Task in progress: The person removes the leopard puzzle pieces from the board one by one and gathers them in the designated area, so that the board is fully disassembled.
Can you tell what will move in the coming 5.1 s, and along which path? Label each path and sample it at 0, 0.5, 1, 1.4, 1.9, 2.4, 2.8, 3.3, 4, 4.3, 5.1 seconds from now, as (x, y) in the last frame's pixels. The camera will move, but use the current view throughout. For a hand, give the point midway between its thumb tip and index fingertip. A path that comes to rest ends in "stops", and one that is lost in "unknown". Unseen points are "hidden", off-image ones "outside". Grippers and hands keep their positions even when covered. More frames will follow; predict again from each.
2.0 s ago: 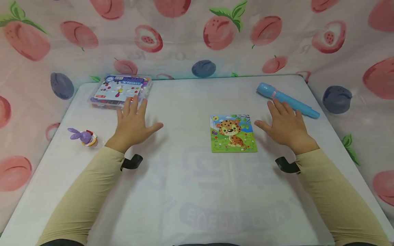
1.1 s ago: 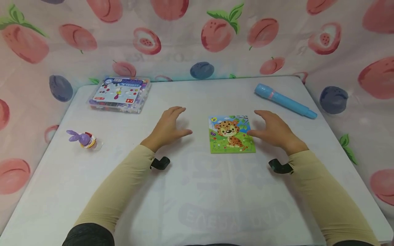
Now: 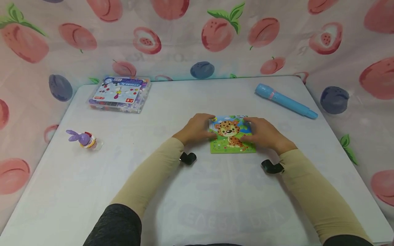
puzzle piece with sky and leopard ear: (217, 125) (217, 125) (217, 125) (217, 125) (218, 124) (218, 124) (218, 124) (219, 124) (210, 122) (193, 122) (158, 126)
left hand: (217, 126) (218, 126) (218, 125) (218, 124) (218, 124) (219, 124) (219, 124) (219, 123) (210, 120) (193, 119) (157, 124)

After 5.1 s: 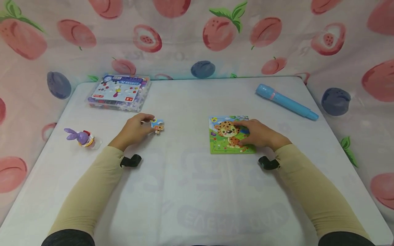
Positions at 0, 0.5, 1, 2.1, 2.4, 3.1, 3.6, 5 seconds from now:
puzzle piece with sky and leopard ear: (158, 126) (146, 128) (140, 127) stops
left hand: (157, 123) (145, 126) (138, 125) (161, 119) (181, 121) (217, 126) (223, 126) (228, 125)

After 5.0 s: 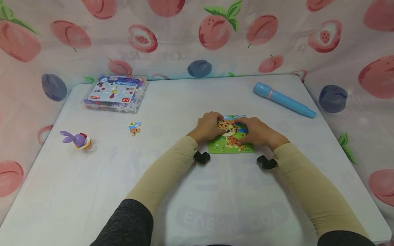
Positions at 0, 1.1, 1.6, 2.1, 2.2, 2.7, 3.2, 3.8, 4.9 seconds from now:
puzzle piece with spotted leopard forehead: (227, 123) (228, 123) (229, 122) (228, 121) (227, 121) (225, 121) (215, 121) (197, 121) (170, 125)
left hand: (225, 124) (227, 122) (227, 122) (226, 121) (226, 121) (224, 121) (214, 121) (196, 121) (168, 125)

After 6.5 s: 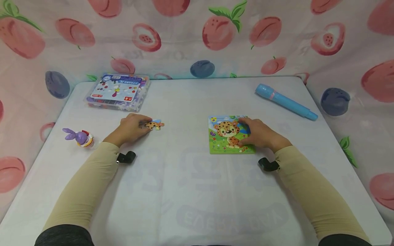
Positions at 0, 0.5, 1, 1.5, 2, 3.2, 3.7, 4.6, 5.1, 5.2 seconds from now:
left hand: (153, 125) (152, 125) (151, 126) (165, 124) (196, 123) (235, 125) (237, 127) (237, 127) (237, 125) (237, 124)

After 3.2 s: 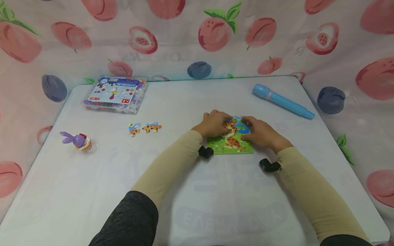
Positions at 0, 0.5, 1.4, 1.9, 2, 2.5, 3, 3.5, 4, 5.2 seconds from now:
blue and green puzzle piece: (239, 124) (239, 124) (240, 124) (238, 124) (237, 124) (237, 124) (237, 123) (230, 121) (215, 117) (188, 120)
left hand: (233, 125) (234, 127) (235, 127) (235, 125) (234, 124) (235, 122) (235, 122) (229, 119) (215, 117) (187, 119)

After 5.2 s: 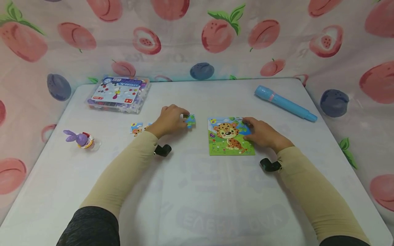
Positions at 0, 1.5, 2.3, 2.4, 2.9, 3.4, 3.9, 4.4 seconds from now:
blue and green puzzle piece: (190, 121) (173, 126) stops
left hand: (189, 119) (173, 125) (172, 126) (172, 126) (174, 125) (194, 127) (212, 134) (218, 136)

